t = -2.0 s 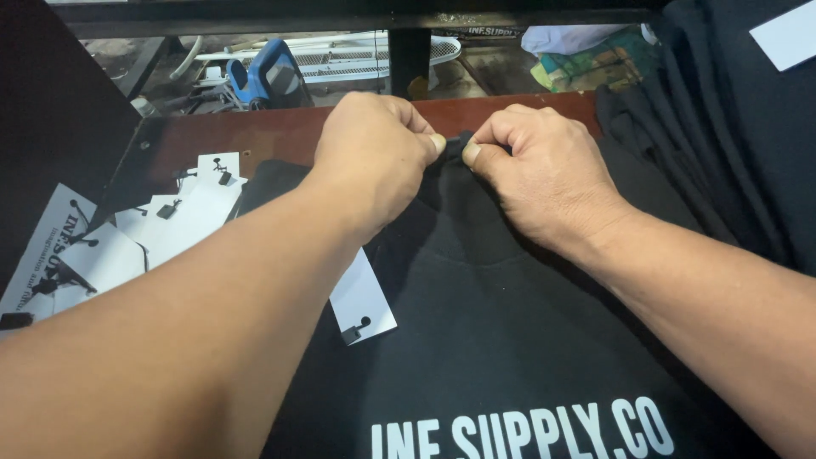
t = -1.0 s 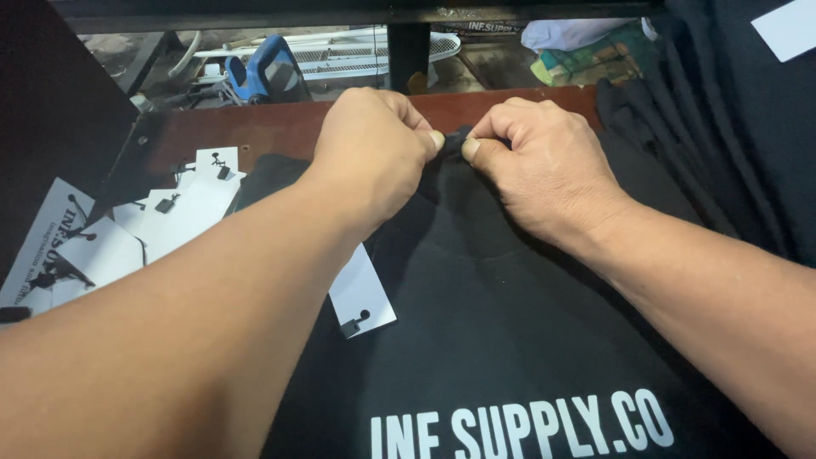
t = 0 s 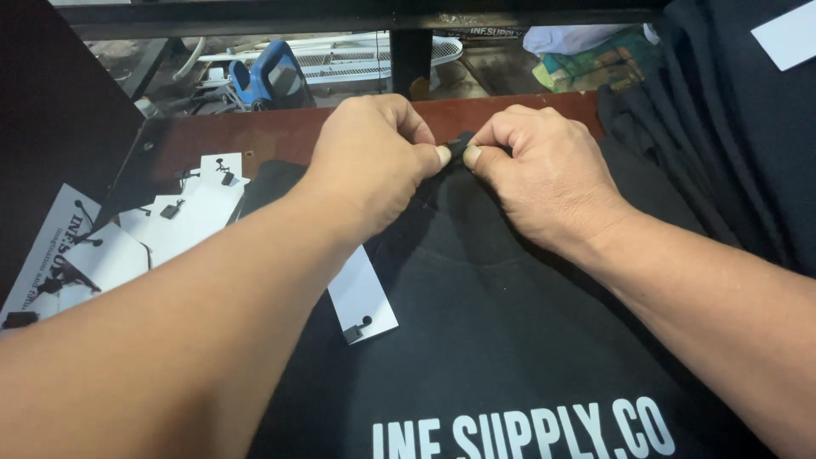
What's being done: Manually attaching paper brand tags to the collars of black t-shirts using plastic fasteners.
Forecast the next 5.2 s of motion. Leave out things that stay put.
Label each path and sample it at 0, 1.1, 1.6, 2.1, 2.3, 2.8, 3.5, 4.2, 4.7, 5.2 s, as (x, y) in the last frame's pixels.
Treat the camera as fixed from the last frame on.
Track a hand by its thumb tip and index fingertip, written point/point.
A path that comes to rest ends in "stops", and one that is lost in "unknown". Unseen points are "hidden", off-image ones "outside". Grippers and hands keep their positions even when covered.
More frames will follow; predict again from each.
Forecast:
black t-shirt with white INF.SUPPLY.CO print: (497, 357) (502, 353) (491, 352) (488, 353) (486, 351) (479, 393) outside outside stops
white paper tag with black string: (360, 297) (360, 297) (360, 297) (360, 297) (360, 297) (372, 286) (288, 231) (242, 233) (324, 174) (327, 189)
left hand: (440, 155)/(427, 160) (444, 143)/(436, 168) (447, 145)/(432, 171) (444, 142)/(433, 165) (442, 139)/(434, 164) (412, 140)/(419, 144) (446, 211)/(412, 197) (431, 211)/(398, 178) (518, 217)/(457, 160) (586, 364)/(539, 251)
right hand: (474, 151)/(471, 170) (478, 150)/(465, 155) (466, 150)/(468, 159) (466, 144)/(464, 160) (471, 140)/(469, 154) (530, 111)/(520, 125) (628, 159)/(599, 175) (591, 203)/(590, 222) (628, 206)/(603, 224) (671, 197)/(639, 215)

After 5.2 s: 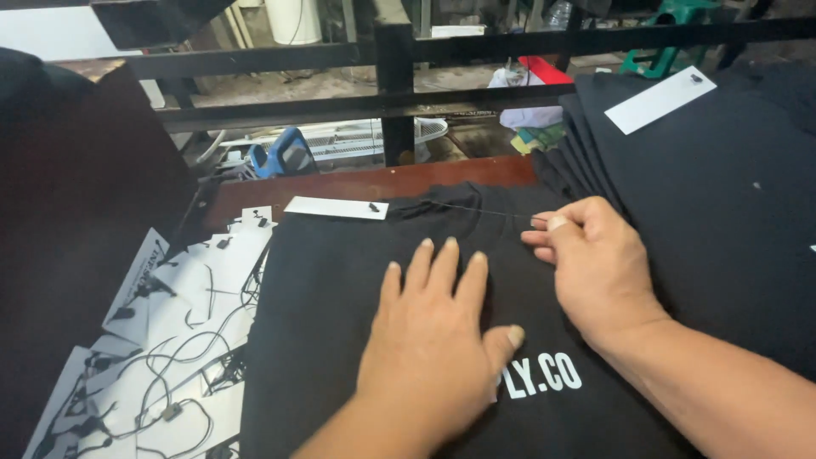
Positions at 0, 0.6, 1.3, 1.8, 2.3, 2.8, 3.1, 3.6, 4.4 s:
black t-shirt with white INF.SUPPLY.CO print: (370, 331) (370, 331) (370, 331) (370, 331) (370, 331) (370, 331) (370, 331) (370, 331) (417, 428)
white paper tag with black string: (337, 208) (357, 213) (359, 218) (370, 219) stops
left hand: (516, 333)/(480, 258) (519, 341)/(500, 275) (567, 404)/(525, 334) outside/(584, 413) outside/(590, 402) (594, 423)/(536, 318) outside/(564, 348) (635, 457)/(563, 356) outside/(576, 348)
right hand: (559, 216)/(543, 230) (520, 303)/(522, 321) (523, 299)/(512, 304) (519, 304)/(504, 290) (577, 309)/(579, 262) (584, 345)/(600, 287) (584, 309)/(573, 265) outside/(585, 328) (685, 396)/(607, 371)

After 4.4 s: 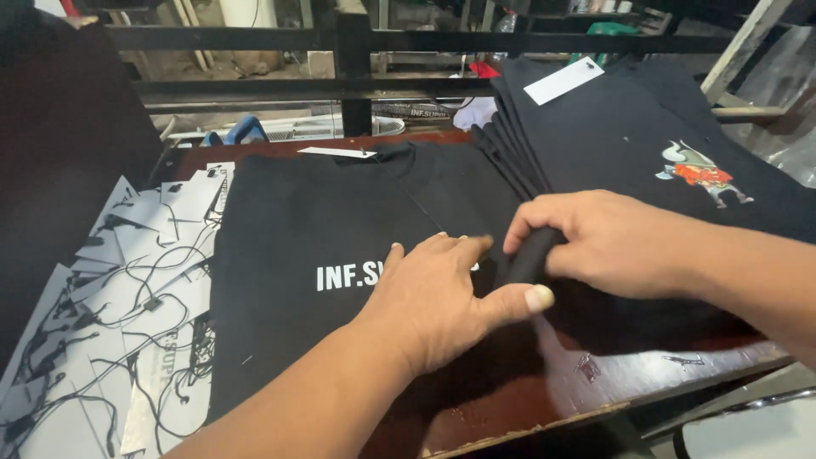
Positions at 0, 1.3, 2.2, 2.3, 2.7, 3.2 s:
black t-shirt with white INF.SUPPLY.CO print: (367, 261) (356, 263) (379, 233) (390, 220) (498, 176) (580, 174)
white paper tag with black string: (338, 152) (338, 152) (336, 136) (352, 122) (445, 89) (487, 105)
left hand: (545, 289)/(491, 245) (498, 307)/(460, 246) (502, 272)/(475, 201) (512, 252)/(490, 178) (622, 205)/(601, 118) (696, 202)/(666, 125)
right hand: (558, 261)/(512, 260) (466, 177)/(463, 207) (471, 157)/(465, 127) (479, 136)/(476, 108) (563, 91)/(554, 55) (608, 102)/(597, 78)

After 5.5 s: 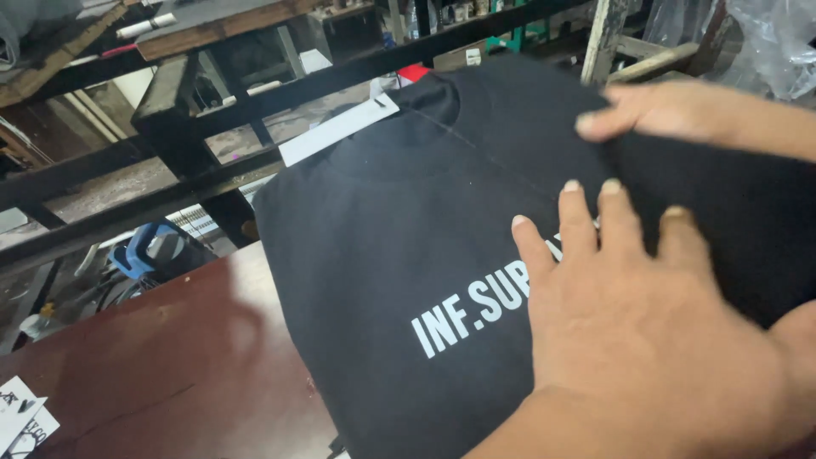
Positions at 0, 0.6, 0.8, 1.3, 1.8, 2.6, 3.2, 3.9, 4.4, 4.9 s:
black t-shirt with white INF.SUPPLY.CO print: (491, 261) (484, 275) (478, 274) (485, 279) (506, 285) (491, 300) (419, 325) (506, 290) (524, 289) (201, 356)
left hand: outside/(681, 213) (742, 347)/(663, 253) (721, 341)/(659, 218) (357, 239)/(284, 219) outside/(343, 383) (253, 412)/(233, 368) outside/(133, 430) (336, 313)/(300, 321) (429, 273)/(367, 297) (372, 287)/(282, 266)
right hand: (758, 255)/(649, 155) (581, 151)/(583, 103) (573, 124)/(575, 70) (493, 148)/(506, 97) (553, 137)/(556, 108) (553, 141)/(559, 124) unknown

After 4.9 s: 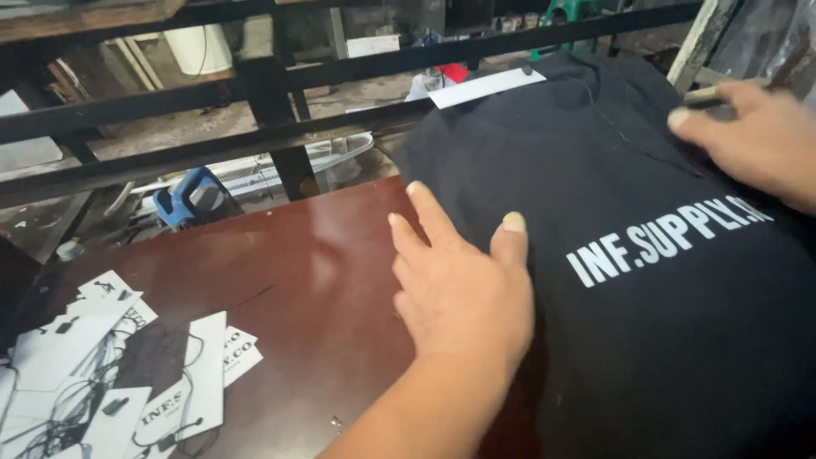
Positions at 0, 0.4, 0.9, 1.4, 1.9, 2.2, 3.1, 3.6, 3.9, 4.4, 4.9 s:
left hand: (510, 219)/(412, 197) (387, 300)/(340, 254) (161, 389)/(109, 345) (126, 433)/(81, 392) (113, 427)/(80, 395) (117, 422)/(81, 395) outside outside outside unknown
right hand: (672, 112)/(725, 90) (627, 116)/(647, 84) (354, 241)/(341, 178) (169, 373)/(188, 306) (177, 379)/(195, 301) (174, 381)/(193, 304) (162, 380)/(194, 311) (164, 376)/(194, 311) (162, 380)/(190, 313) (148, 429)/(124, 358) outside

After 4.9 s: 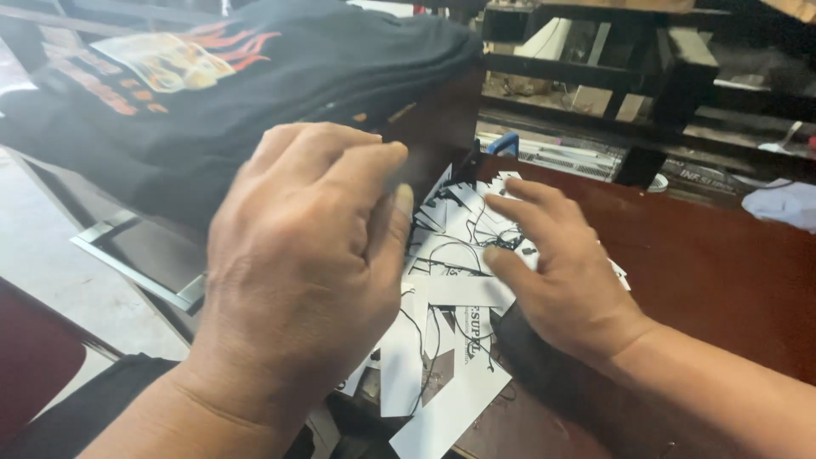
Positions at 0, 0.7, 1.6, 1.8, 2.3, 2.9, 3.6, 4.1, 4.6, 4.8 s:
stack of black t-shirts with flame print: (229, 89) (229, 89) (229, 89) (267, 123) (254, 122) (265, 100) (394, 152) (581, 170) (632, 277) (630, 288)
left hand: (399, 189)/(399, 153) (261, 23)/(246, 33) (137, 48)/(6, 86) (121, 40)/(19, 99) (122, 40)/(87, 77) (208, 103)/(238, 41) (567, 139)/(590, 116) (770, 218)/(786, 218) (731, 220)/(736, 226) (660, 231)/(661, 239)
right hand: (492, 254)/(487, 201) (391, 110)/(383, 51) (239, 71)/(273, 53) (242, 76)/(282, 54) (215, 78)/(243, 60) (373, 77)/(261, 11) outside/(771, 88) outside outside outside/(805, 330)

